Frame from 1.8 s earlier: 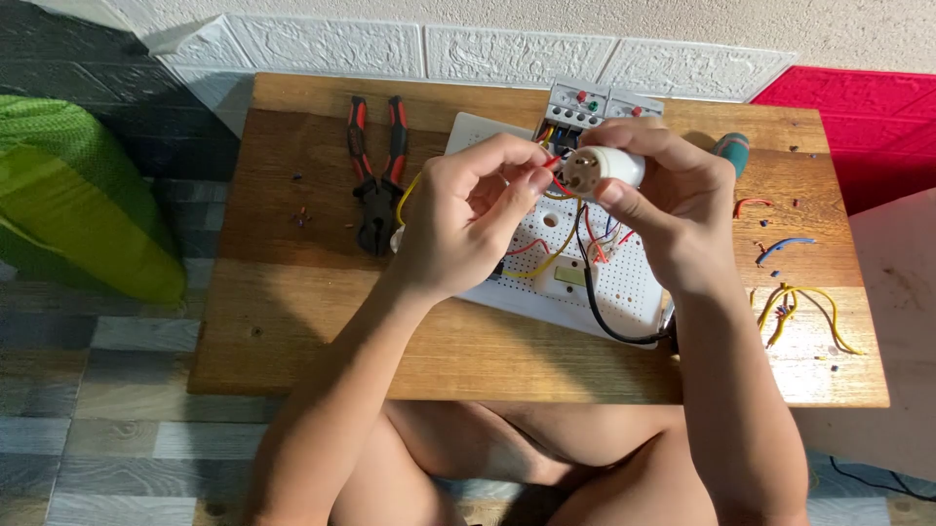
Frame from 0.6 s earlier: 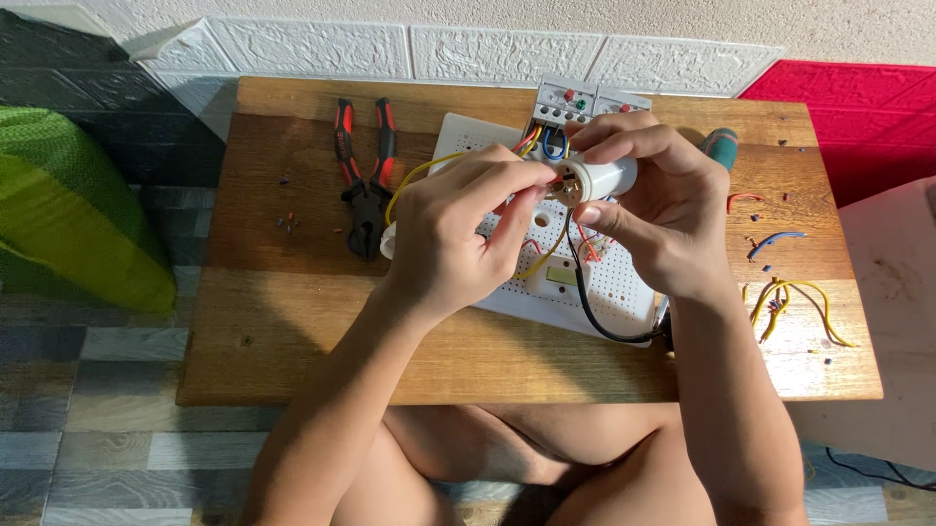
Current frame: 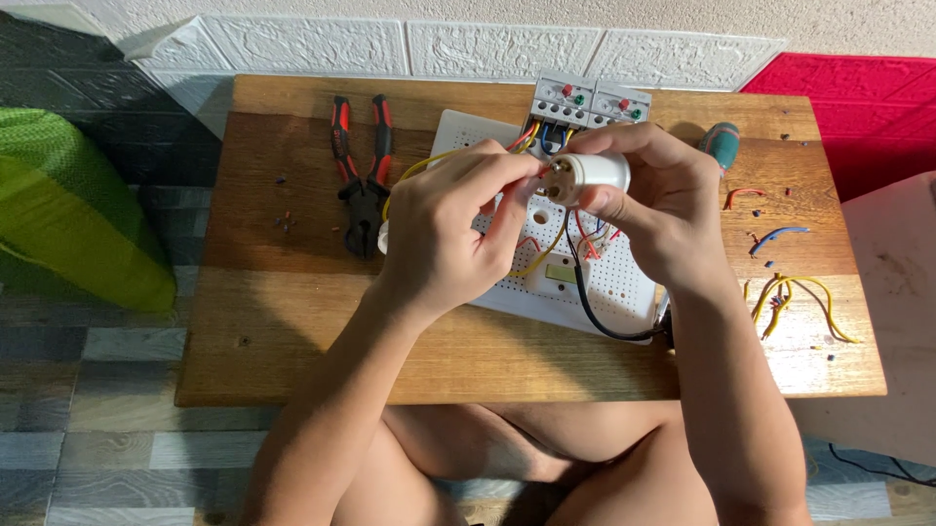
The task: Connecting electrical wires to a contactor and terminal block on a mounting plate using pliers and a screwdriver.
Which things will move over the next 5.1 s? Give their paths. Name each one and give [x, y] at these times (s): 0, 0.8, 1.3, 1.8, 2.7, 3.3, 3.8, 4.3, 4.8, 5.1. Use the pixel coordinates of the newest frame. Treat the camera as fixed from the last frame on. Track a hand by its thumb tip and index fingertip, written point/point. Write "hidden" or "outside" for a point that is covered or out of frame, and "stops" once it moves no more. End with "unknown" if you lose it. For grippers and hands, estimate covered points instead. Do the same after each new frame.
white cylindrical lamp socket: [585, 178] [585, 177] [576, 182] [585, 182] [568, 184] [548, 193] [543, 185] [535, 183] [552, 204] [546, 220]
red lamp socket wire: [541, 174] [537, 172] [548, 176] [562, 172] [546, 177] [533, 182] hidden hidden hidden hidden
green and red handled screwdriver: [718, 149] [718, 149] [718, 149] [718, 149] [718, 149] [718, 149] [718, 149] [844, 166] outside [927, 104]
left hand: [529, 177]/[535, 173] [529, 175]/[536, 176] [527, 179]/[539, 179] [554, 192]/[558, 180] [571, 211]/[561, 109] [593, 213]/[568, 175] [577, 204]/[543, 177] [568, 199]/[534, 174] [579, 218]/[535, 198] [572, 237]/[534, 221]
right hand: [583, 197]/[581, 153] [580, 194]/[578, 152] [602, 181]/[569, 151] [616, 165]/[565, 151] [603, 176]/[550, 140] [582, 184]/[538, 139] [703, 147]/[763, 121] [812, 90]/[806, 79] outside/[934, 106] outside/[925, 48]

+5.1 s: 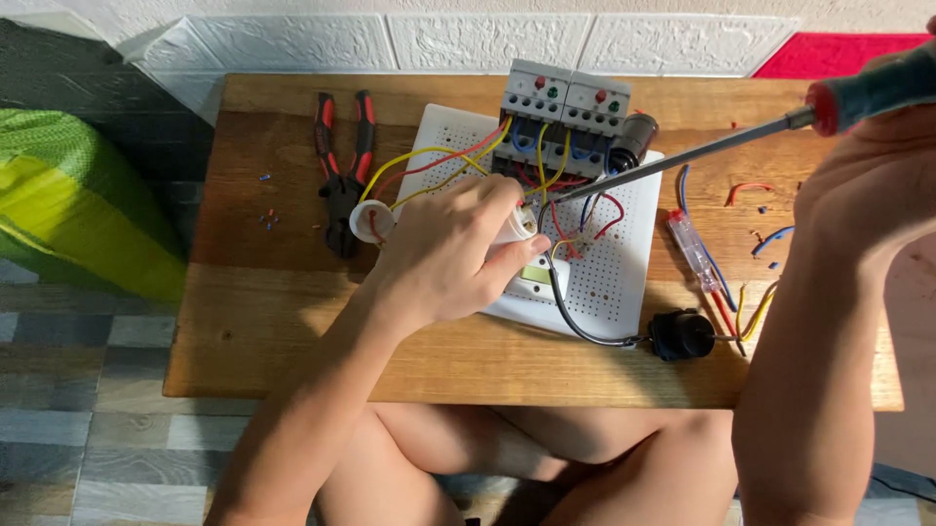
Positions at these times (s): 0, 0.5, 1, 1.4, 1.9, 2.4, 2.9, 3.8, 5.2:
green and red handled screwdriver: [812, 113] [813, 124] hidden hidden [804, 116] [788, 125] [807, 125] [821, 120] [869, 129]
right hand: outside [935, 75]/[895, 54] outside/[900, 38] [934, 63]/[891, 44] [935, 50]/[903, 39] outside outside/[916, 29] outside/[911, 30] [934, 38]/[925, 19]

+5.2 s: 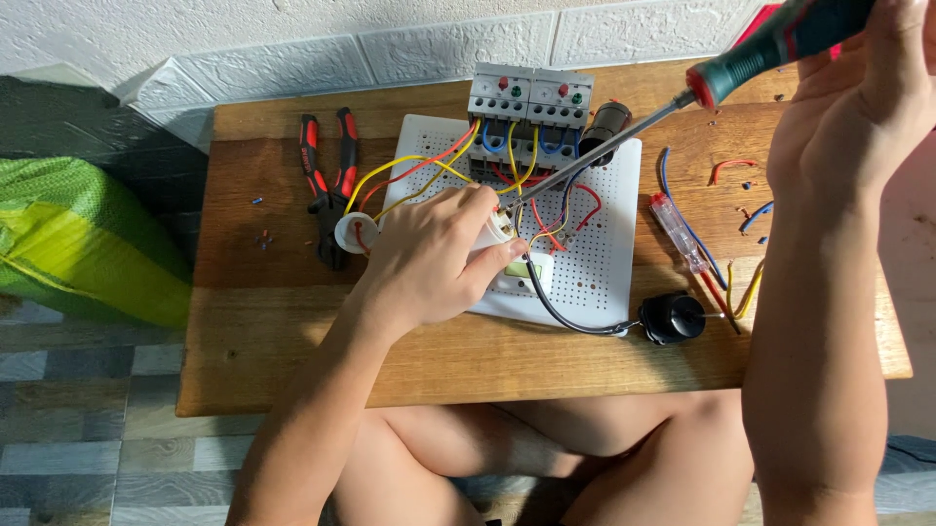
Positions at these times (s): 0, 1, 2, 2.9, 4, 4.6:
green and red handled screwdriver: [699, 91] [699, 90] [696, 88] [694, 90] [681, 83] [678, 81]
right hand: outside [915, 1]/outside outside outside outside outside

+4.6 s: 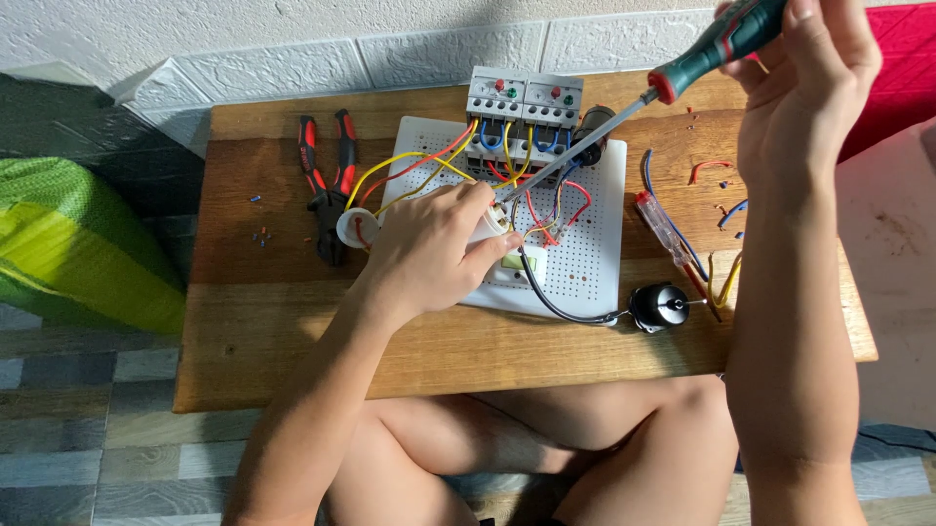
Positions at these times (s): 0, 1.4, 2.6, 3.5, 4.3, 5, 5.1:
white cylindrical lamp socket: [490, 222] [490, 224] [490, 225] [490, 225] [481, 233] [481, 239] [481, 242]
green and red handled screwdriver: [661, 88] [661, 92] [662, 94] [662, 96] [719, 79] [621, 169] [604, 192]
left hand: [519, 239]/[475, 226] [519, 240]/[474, 227] [519, 241]/[477, 226] [519, 241]/[477, 226] [524, 260]/[498, 220] [518, 269]/[498, 221] [519, 269]/[497, 223]
right hand: outside outside/[767, 7] [770, 0]/outside outside [807, 8]/[825, 14] [646, 92]/[659, 86] [616, 124]/[637, 114]

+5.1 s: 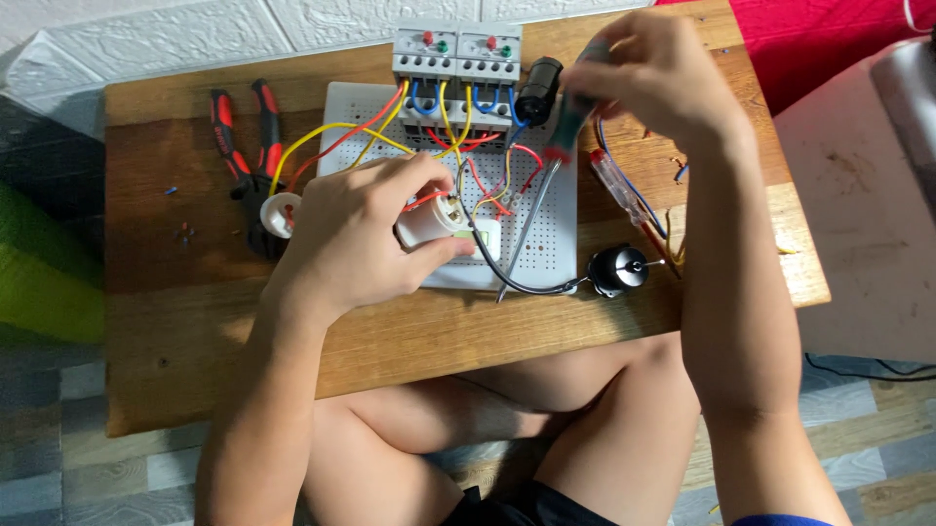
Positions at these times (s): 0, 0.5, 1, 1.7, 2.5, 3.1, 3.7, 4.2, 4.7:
white cylindrical lamp socket: [429, 219] [429, 325] stops
red lamp socket wire: [423, 200] [376, 331] stops
green and red handled screwdriver: [557, 153] [535, 173] stops
long blue wire: [619, 171] [630, 178] [654, 156] [536, 222] [514, 247] [534, 237] [552, 224] [550, 214] [545, 220]
left hand: [471, 246]/[441, 198] [470, 202]/[436, 166] [468, 193]/[442, 188] [451, 184]/[453, 171] [440, 182]/[448, 189] [448, 186]/[446, 184] [469, 181]/[452, 190] [476, 192]/[466, 174] [474, 180]/[462, 183]
right hand: [564, 76]/[586, 64] [607, 144]/[618, 109] [623, 104]/[628, 68] [549, 155]/[536, 134] [488, 200]/[484, 192] [493, 189]/[495, 164] [494, 186]/[497, 167] [495, 187]/[494, 171] [494, 196]/[492, 174]

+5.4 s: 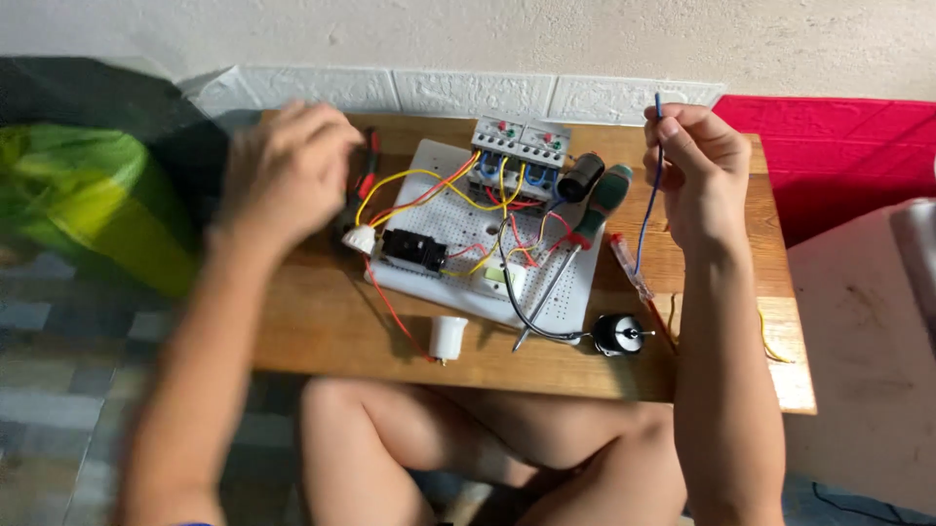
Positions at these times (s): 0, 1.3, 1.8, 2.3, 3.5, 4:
long blue wire: [654, 190] [691, 195] [491, 443] [491, 453] [481, 456] [482, 454]
red and black pliers: [361, 178] [234, 267] [358, 373] [396, 385] [408, 393] [408, 392]
left hand: [327, 147]/[351, 143] [222, 296]/[191, 294] [349, 432]/[337, 439] [387, 429]/[344, 446] [385, 433]/[352, 441] [391, 429]/[354, 443]
right hand: [665, 121]/[659, 120] [702, 121]/[701, 115] [467, 361]/[461, 356] [475, 376]/[462, 365] [464, 386]/[452, 388] [467, 386]/[456, 391]

